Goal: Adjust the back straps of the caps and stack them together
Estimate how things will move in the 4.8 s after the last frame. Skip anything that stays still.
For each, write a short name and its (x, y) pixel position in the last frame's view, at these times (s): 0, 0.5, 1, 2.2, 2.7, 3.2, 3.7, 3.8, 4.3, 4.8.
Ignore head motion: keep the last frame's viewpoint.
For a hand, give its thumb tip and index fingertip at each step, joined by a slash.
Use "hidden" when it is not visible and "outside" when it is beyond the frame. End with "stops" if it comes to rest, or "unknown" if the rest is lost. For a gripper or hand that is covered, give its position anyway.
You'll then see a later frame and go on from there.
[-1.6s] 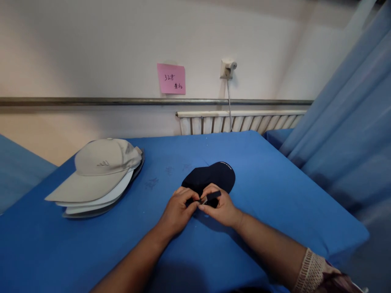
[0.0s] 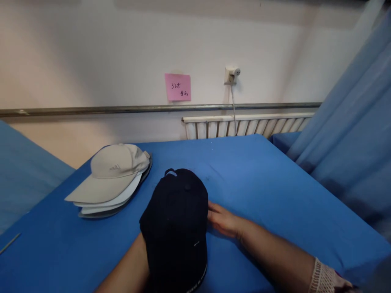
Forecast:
dark navy baseball cap: (205, 183) (206, 185) (162, 140) (103, 173) stops
right hand: (202, 213)/(192, 204) (227, 177)/(221, 174) (227, 179)/(227, 171) (210, 194)/(210, 191) (208, 198)/(205, 195) (207, 200)/(203, 199) (208, 203)/(205, 198) (208, 202)/(206, 198) (223, 182)/(215, 190) (285, 159)/(247, 169)

